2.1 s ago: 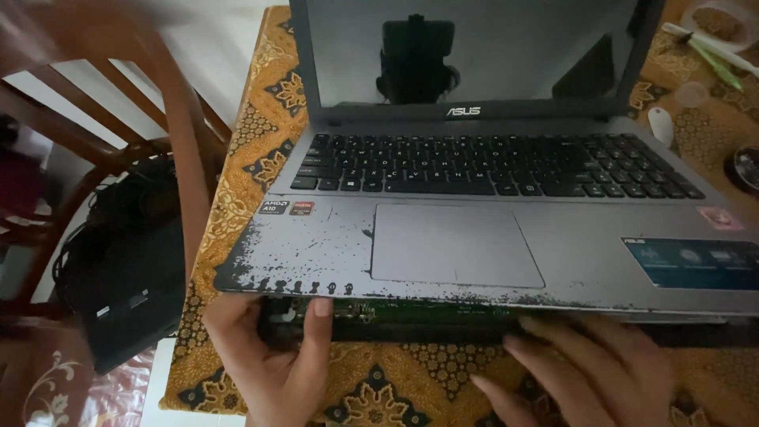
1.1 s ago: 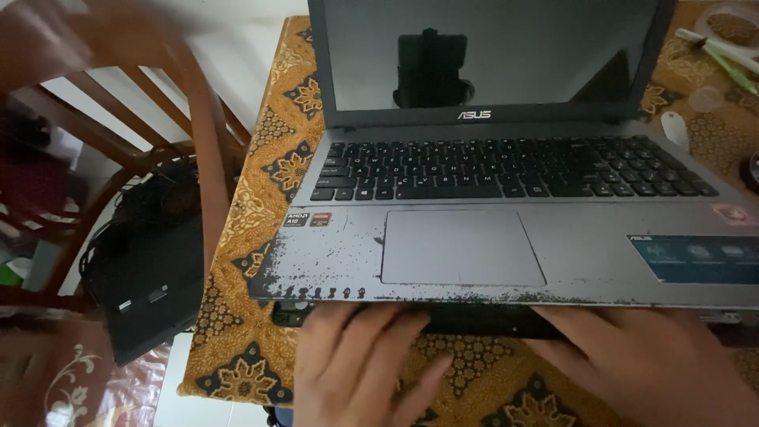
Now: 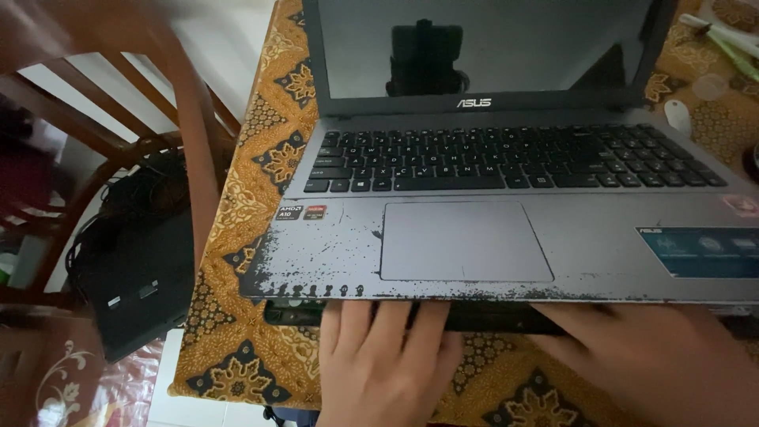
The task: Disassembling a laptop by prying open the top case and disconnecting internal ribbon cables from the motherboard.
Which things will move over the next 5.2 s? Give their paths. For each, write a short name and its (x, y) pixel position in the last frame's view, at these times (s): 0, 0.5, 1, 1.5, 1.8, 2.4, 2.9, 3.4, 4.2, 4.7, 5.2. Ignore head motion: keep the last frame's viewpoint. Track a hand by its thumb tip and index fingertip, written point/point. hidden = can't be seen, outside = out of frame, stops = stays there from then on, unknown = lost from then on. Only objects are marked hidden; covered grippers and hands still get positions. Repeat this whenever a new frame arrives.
left hand: (435, 316)/(440, 307) (443, 307)/(445, 296) (432, 301)/(446, 287) (432, 299)/(446, 287) (437, 304)/(440, 297) (437, 308)/(445, 291) (435, 304)/(448, 282) (435, 304)/(446, 288) (430, 306)/(447, 293) (436, 308)/(448, 289) (435, 311)/(448, 289)
right hand: (545, 350)/(540, 305) (549, 347)/(546, 312) (547, 350)/(544, 310) (547, 346)/(543, 314) (551, 349)/(547, 313) (546, 345)/(561, 320) (529, 346)/(553, 327) (535, 351)/(579, 329) (546, 362)/(603, 355) (524, 364)/(606, 363) (529, 393)/(599, 379)

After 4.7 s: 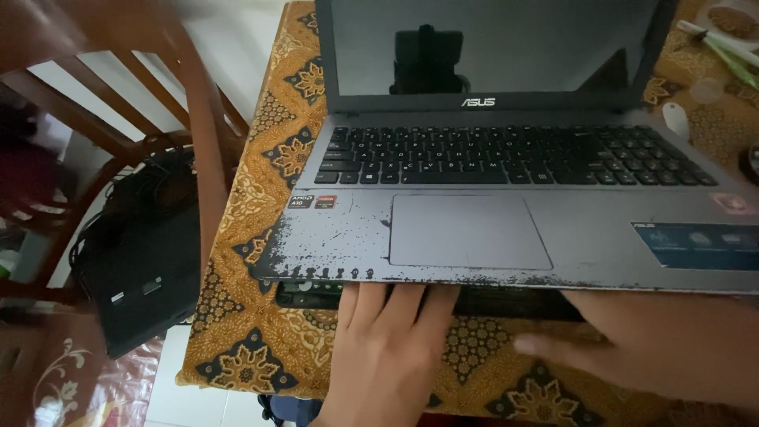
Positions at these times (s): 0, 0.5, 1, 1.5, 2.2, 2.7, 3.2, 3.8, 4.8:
gray laptop top case with keyboard: (506, 193) (506, 196) (507, 196) (507, 195) (504, 215) (507, 217) (507, 218) (515, 214) (524, 163)
left hand: (438, 298)/(450, 280) (437, 301)/(450, 280) (438, 294)/(453, 277) (436, 299)/(448, 285) (427, 319)/(431, 314) (431, 325)/(422, 327) (429, 326)/(425, 306) (448, 341)/(430, 303) (422, 316)/(410, 309)
right hand: (522, 355)/(602, 354) (527, 382)/(595, 369) (529, 377)/(554, 317) (535, 353)/(563, 297) (522, 341)/(513, 300) (521, 345)/(510, 303) (526, 348)/(528, 332) (526, 354)/(562, 364) (549, 299)/(556, 216)

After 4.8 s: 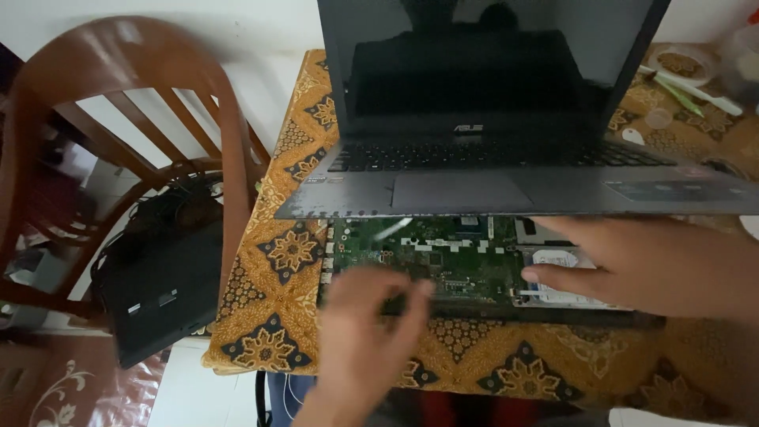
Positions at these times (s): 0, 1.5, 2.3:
gray laptop top case with keyboard: (504, 171) (521, 95) (510, 23)
left hand: (423, 288)/(413, 284) (292, 78)/(291, 116) (320, 68)/(330, 75)
right hand: (529, 278)/(534, 216) (671, 149)/(698, 135) (641, 84)/(644, 73)

